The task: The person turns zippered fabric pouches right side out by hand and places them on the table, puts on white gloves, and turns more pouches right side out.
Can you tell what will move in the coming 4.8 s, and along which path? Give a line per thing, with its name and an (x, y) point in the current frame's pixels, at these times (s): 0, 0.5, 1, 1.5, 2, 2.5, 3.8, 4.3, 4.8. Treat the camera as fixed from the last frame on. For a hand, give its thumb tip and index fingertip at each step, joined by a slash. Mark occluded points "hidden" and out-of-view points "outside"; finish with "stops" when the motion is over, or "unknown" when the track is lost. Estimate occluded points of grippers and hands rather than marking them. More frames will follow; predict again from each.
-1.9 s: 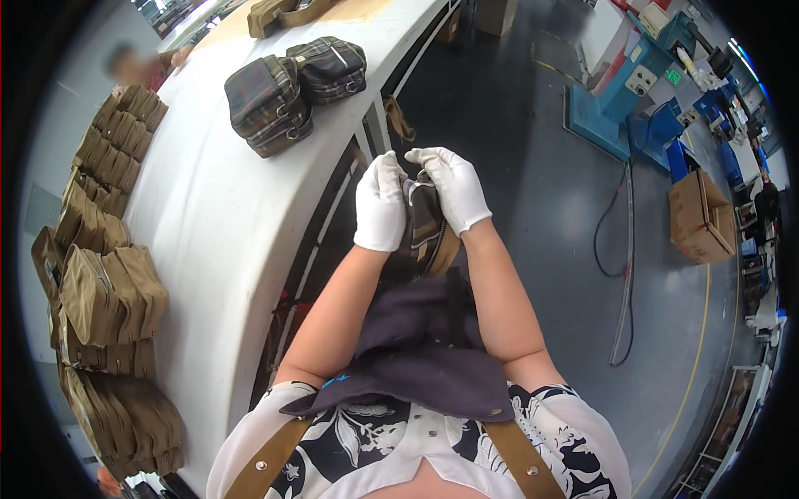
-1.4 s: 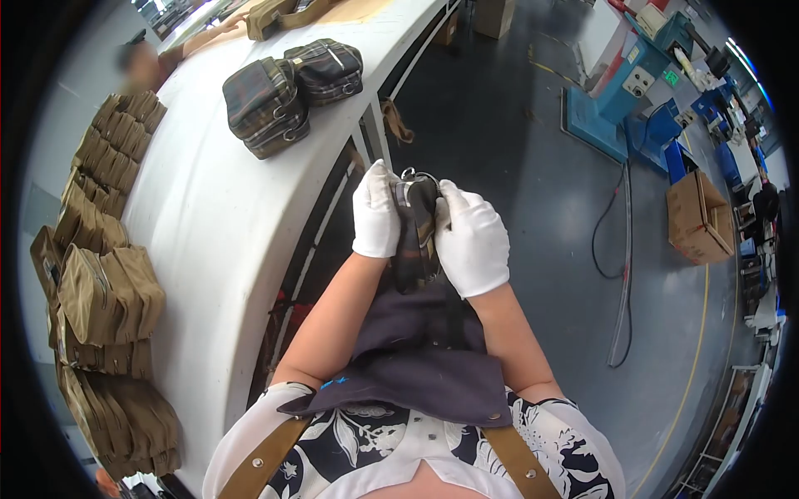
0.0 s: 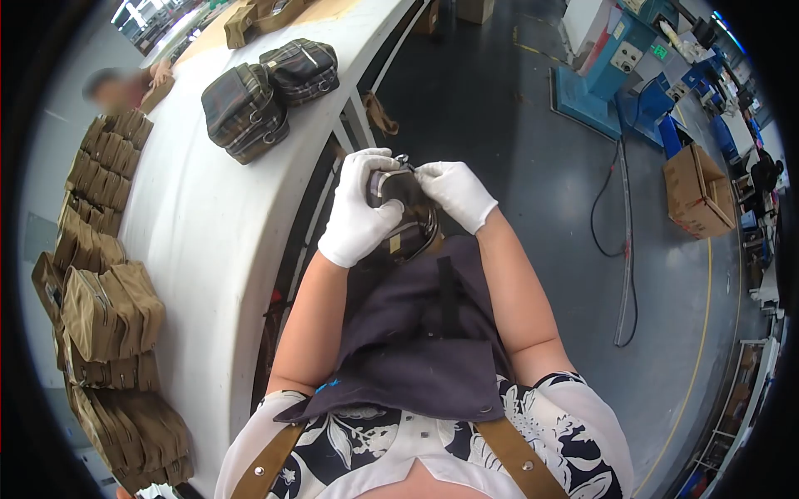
dark plaid zippered pouch: (404, 210) (407, 213) (407, 209) (368, 211) (372, 215) (360, 205) (370, 228) (367, 215) (368, 202)
left hand: (390, 203)/(390, 168) (395, 209)/(393, 167) (400, 201)/(391, 165) (333, 187)/(345, 177) (342, 178)/(365, 169) (326, 154)/(340, 143) (298, 184)/(319, 181) (325, 218)/(291, 169) (358, 227)/(345, 196)
right hand: (418, 179)/(408, 184) (439, 184)/(418, 176) (446, 174)/(428, 177) (398, 153)/(392, 137) (393, 171)/(388, 151) (393, 170)/(391, 150) (422, 239)/(415, 228) (419, 142)/(416, 161) (373, 147)/(366, 152)

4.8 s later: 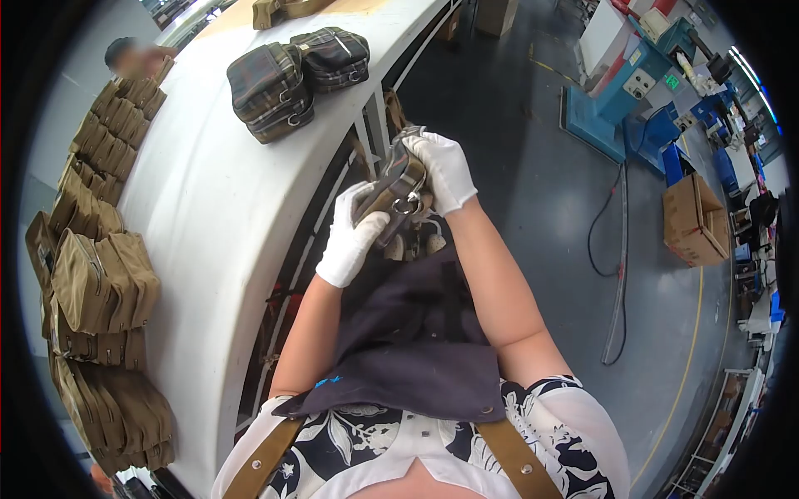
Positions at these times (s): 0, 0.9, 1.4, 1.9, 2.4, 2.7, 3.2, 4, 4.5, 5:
dark plaid zippered pouch: (395, 195) (393, 190) (401, 186) (415, 180) (404, 175) (407, 176) (415, 183) (433, 211) (445, 216) (392, 214)
left hand: (381, 218)/(369, 187) (378, 218)/(364, 186) (394, 248)/(372, 191) (435, 202)/(401, 159) (433, 188)/(394, 154) (440, 182)/(406, 150) (442, 185)/(418, 158) (420, 156)/(418, 154) (419, 160)/(419, 159) (378, 191)/(360, 176)
right hand: (407, 141)/(400, 145) (422, 145)/(413, 142) (424, 125)/(419, 127) (430, 132)/(413, 138) (404, 126)/(391, 132) (404, 129)/(390, 135) (430, 152)/(422, 161) (445, 182)/(434, 173) (478, 167)/(460, 167) (427, 144)/(417, 144)

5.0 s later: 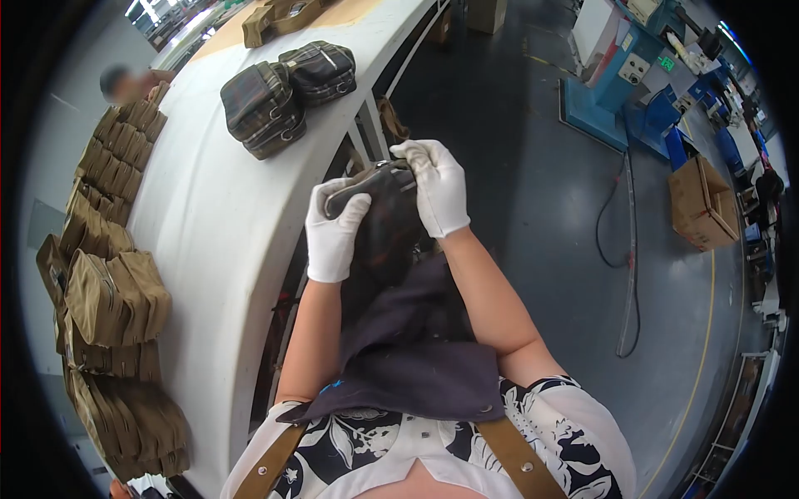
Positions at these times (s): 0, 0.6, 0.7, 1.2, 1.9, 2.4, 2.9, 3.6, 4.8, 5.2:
dark plaid zippered pouch: (381, 218) (382, 219) (380, 218) (388, 221) (377, 237) (384, 206) (387, 211) (284, 219) (279, 57) (281, 58)
left hand: (365, 197)/(348, 184) (365, 178)/(365, 166) (359, 177)/(362, 166) (350, 199)/(348, 188) (329, 189)/(334, 181) (357, 177)/(381, 176) (366, 184)/(394, 182) (194, 219)/(206, 202) (261, 209)/(250, 204) (165, 288)/(147, 300)
right hand: (409, 148)/(400, 148) (420, 173)/(408, 158) (418, 172)/(406, 156) (428, 228)/(427, 224) (435, 273)/(426, 259) (398, 150)/(394, 156) (396, 149)/(391, 161) (292, 205)/(299, 181) (298, 34)/(315, 29) (296, 174)/(282, 151)

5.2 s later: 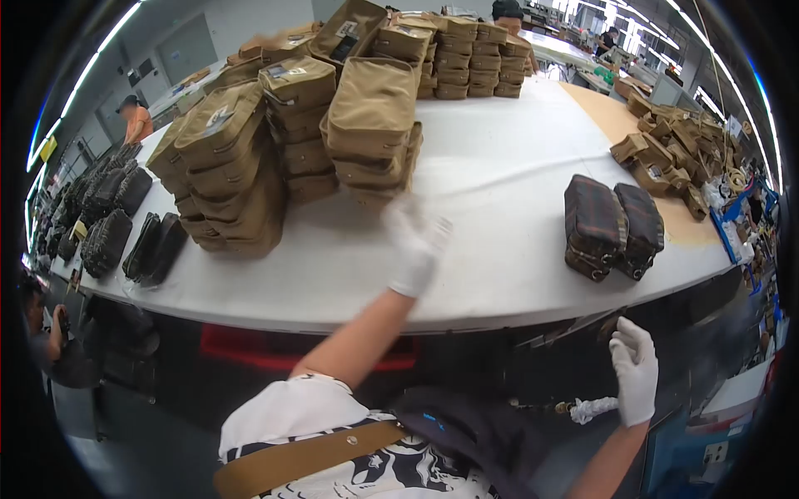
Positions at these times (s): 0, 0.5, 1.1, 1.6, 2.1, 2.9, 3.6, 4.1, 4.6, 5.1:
stack of tan fabric pouches: (373, 135) (378, 132) (409, 146) (482, 190) (486, 195) (477, 192) stops
white glove: hidden hidden hidden hidden hidden (504, 353) (527, 313) (529, 317) stops
left hand: (445, 223)/(416, 197) (369, 172)/(351, 157) (401, 168)/(394, 159) (453, 209)/(447, 178) (427, 164)/(421, 152) (488, 312)/(489, 297) (512, 274)/(513, 290) (514, 279)/(515, 293) (516, 283)/(517, 295) (519, 287)/(516, 302)
right hand: (614, 348)/(623, 325) (485, 316)/(498, 292) (411, 220)/(478, 166) (505, 244)/(526, 229) (518, 254)/(530, 254) (484, 327)/(485, 317) unknown

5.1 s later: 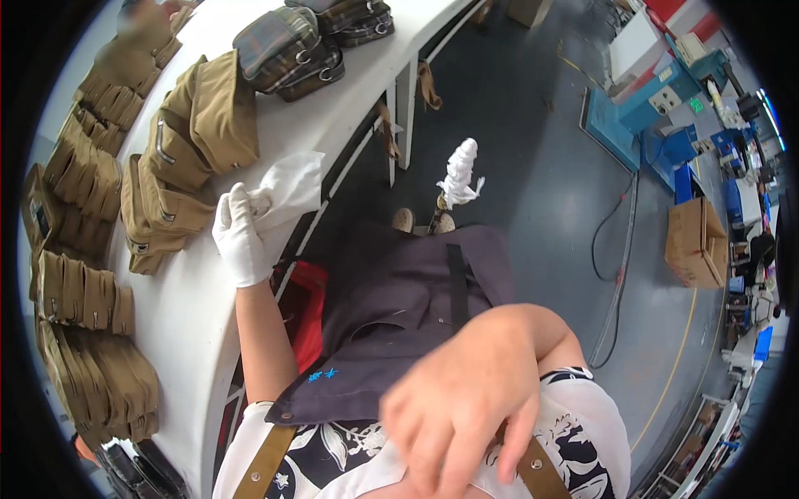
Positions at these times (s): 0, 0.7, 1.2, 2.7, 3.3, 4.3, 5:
white glove: (287, 187) (290, 188) (293, 191) (275, 204) (375, 249) (383, 255) (387, 253)
left hand: (236, 188)/(256, 197) (239, 187)/(256, 195) (239, 192)/(257, 208) (223, 193)/(243, 191) (331, 232)/(341, 235) (378, 257)/(382, 256) (373, 256)/(381, 258)
right hand: (514, 485)/(455, 495) (569, 492)/(532, 452) outside/(575, 462) (550, 466)/(492, 459) (405, 232)/(401, 229) (390, 252)/(388, 253) (402, 245)/(395, 246)

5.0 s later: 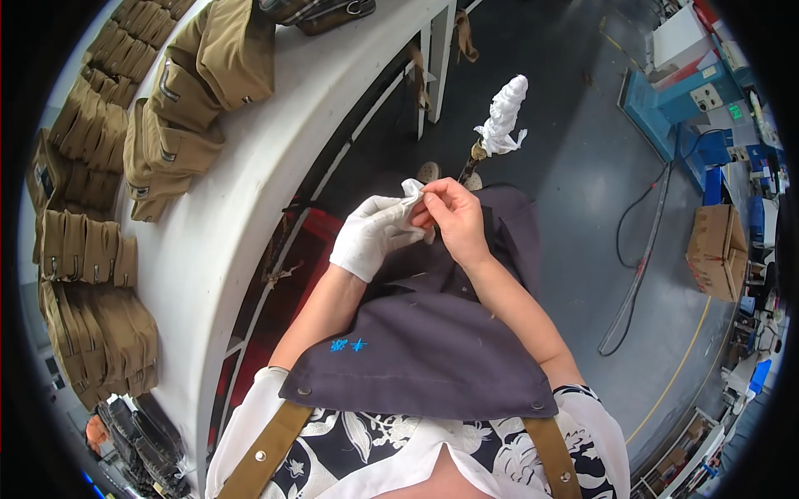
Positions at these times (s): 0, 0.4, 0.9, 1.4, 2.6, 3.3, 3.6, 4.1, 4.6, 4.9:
white glove: (411, 202) (404, 194) (415, 190) (431, 186) (433, 174) (422, 192) (435, 196) (428, 194) (341, 143) hidden
left hand: (395, 204)/(403, 207) (359, 190)/(361, 190) (398, 205)/(398, 200) (440, 243)/(436, 240) (431, 249)/(433, 247) (418, 246)/(426, 242) (427, 256)/(431, 254) (429, 276)/(432, 273) (381, 235)/(375, 231) (278, 202)/(309, 142)
right hand: (428, 194)/(421, 195) (438, 195)/(440, 191) (415, 223)/(406, 207) (454, 177)/(428, 168) (451, 149)/(427, 124) (431, 158)/(403, 153) (425, 170)/(417, 164) (430, 142)/(398, 158) (291, 135)/(295, 119) (217, 79)/(254, 50)

